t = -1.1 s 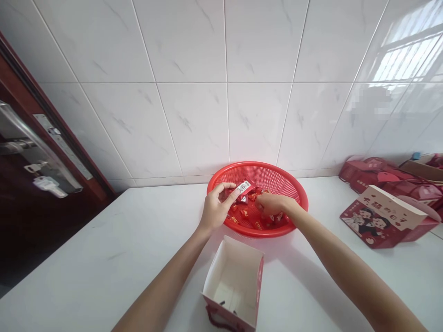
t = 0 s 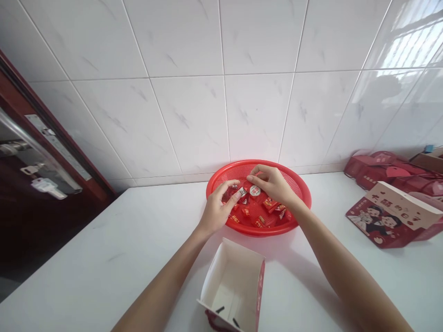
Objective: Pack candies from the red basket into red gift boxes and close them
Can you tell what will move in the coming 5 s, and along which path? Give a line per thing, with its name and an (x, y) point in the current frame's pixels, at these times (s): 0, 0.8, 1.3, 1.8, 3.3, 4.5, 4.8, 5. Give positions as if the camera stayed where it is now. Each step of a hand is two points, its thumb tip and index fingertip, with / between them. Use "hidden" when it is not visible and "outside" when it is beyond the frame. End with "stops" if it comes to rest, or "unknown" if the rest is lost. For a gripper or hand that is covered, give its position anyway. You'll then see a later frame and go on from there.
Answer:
red candy packets with white labels: (239, 193) (237, 195) (228, 185) (229, 186) (233, 189) (231, 188) (232, 190) (234, 192)
red candy packets with round emblem: (255, 190) (251, 197) (236, 180) (237, 181) (241, 185) (239, 184) (240, 187) (242, 188)
left hand: (241, 192)/(242, 184) (245, 196)/(244, 189) (228, 184)/(224, 180) (230, 185)/(226, 180) (234, 187)/(229, 183) (231, 186)/(228, 178) (232, 187)/(231, 178) (234, 187)/(236, 182)
right hand: (244, 176)/(253, 181) (242, 186)/(246, 188) (282, 214)/(271, 195) (279, 211)/(273, 203) (267, 223)/(255, 228) (265, 219)/(259, 216) (262, 183)/(260, 186) (262, 180)/(260, 178)

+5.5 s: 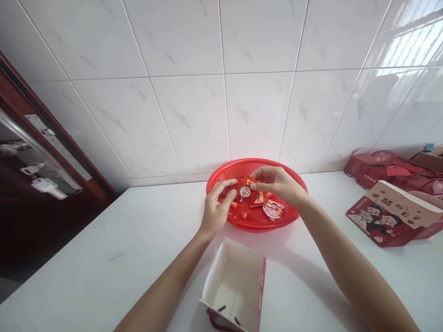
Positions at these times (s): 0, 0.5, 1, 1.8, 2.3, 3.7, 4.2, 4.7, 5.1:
red candy packets with white labels: (236, 193) (236, 193) (237, 195) (245, 190) (243, 191) (241, 188) (241, 189) (243, 192) (243, 193)
red candy packets with round emblem: (245, 191) (247, 193) (248, 193) (264, 183) (261, 189) (260, 176) (259, 176) (257, 182) (258, 183)
left hand: (236, 189)/(237, 181) (237, 191)/(240, 186) (240, 195)/(242, 190) (238, 193)/(241, 188) (237, 190)/(239, 185) (239, 189)/(232, 177) (239, 190)/(233, 177) (241, 191)/(236, 181) (242, 192)/(239, 182)
right hand: (247, 188)/(251, 183) (242, 194)/(248, 188) (240, 199)/(245, 194) (259, 185)/(262, 180) (256, 192)/(258, 187) (258, 174)/(264, 172) (256, 177)/(267, 177) (252, 184)/(250, 178) (255, 185)/(254, 177)

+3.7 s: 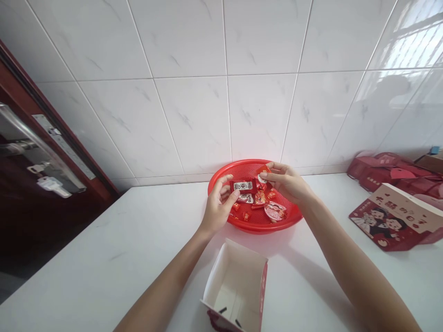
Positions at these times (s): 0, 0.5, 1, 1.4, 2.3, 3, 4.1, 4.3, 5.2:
red candy packets with white labels: (243, 189) (243, 190) (245, 193) (245, 194) (245, 200) (238, 284) (235, 313) stops
red candy packets with round emblem: (262, 177) (261, 177) (259, 184) (260, 185) (259, 241) (271, 248) (263, 267) (256, 253) (260, 247)
left hand: (240, 190)/(234, 178) (240, 191)/(235, 178) (243, 192)/(237, 182) (244, 193)/(240, 183) (244, 199)/(242, 184) (230, 277)/(231, 289) (243, 316)/(260, 294) (247, 268)/(260, 246) unknown
right hand: (260, 176)/(266, 173) (258, 178)/(268, 179) (254, 185)/(252, 179) (257, 186)/(256, 178) (254, 240)/(248, 241) (266, 248)/(260, 248) (259, 269)/(253, 274) (253, 254)/(249, 256) (268, 249)/(275, 255)

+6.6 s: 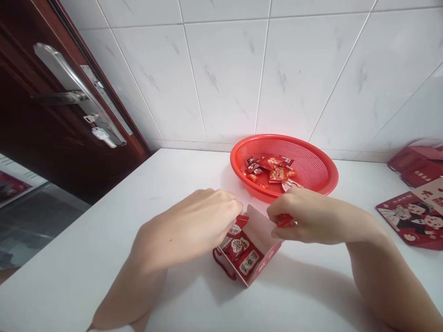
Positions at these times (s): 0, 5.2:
red candy packets with white labels: (245, 258) (250, 250)
right hand: (281, 228)/(297, 228) (258, 229)/(268, 231)

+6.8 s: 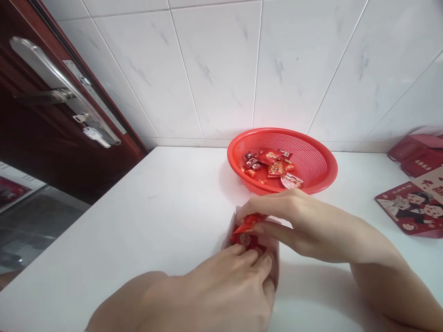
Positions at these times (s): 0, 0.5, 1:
open red gift box with white interior: (255, 244) (271, 266) (272, 271)
red candy packets with round emblem: (248, 231) (268, 258) (267, 271)
right hand: (257, 222)/(250, 237) (276, 248)/(276, 265) (270, 265)/(281, 282)

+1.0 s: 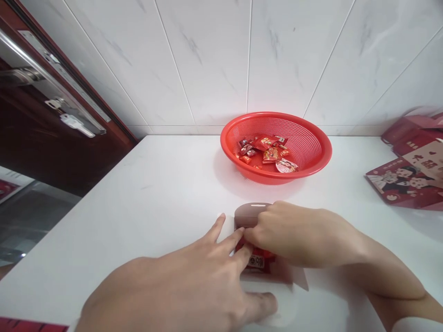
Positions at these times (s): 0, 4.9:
left hand: (247, 315)/(268, 310) outside/(297, 315)
right hand: (263, 244)/(273, 258) (293, 259)/(290, 265)

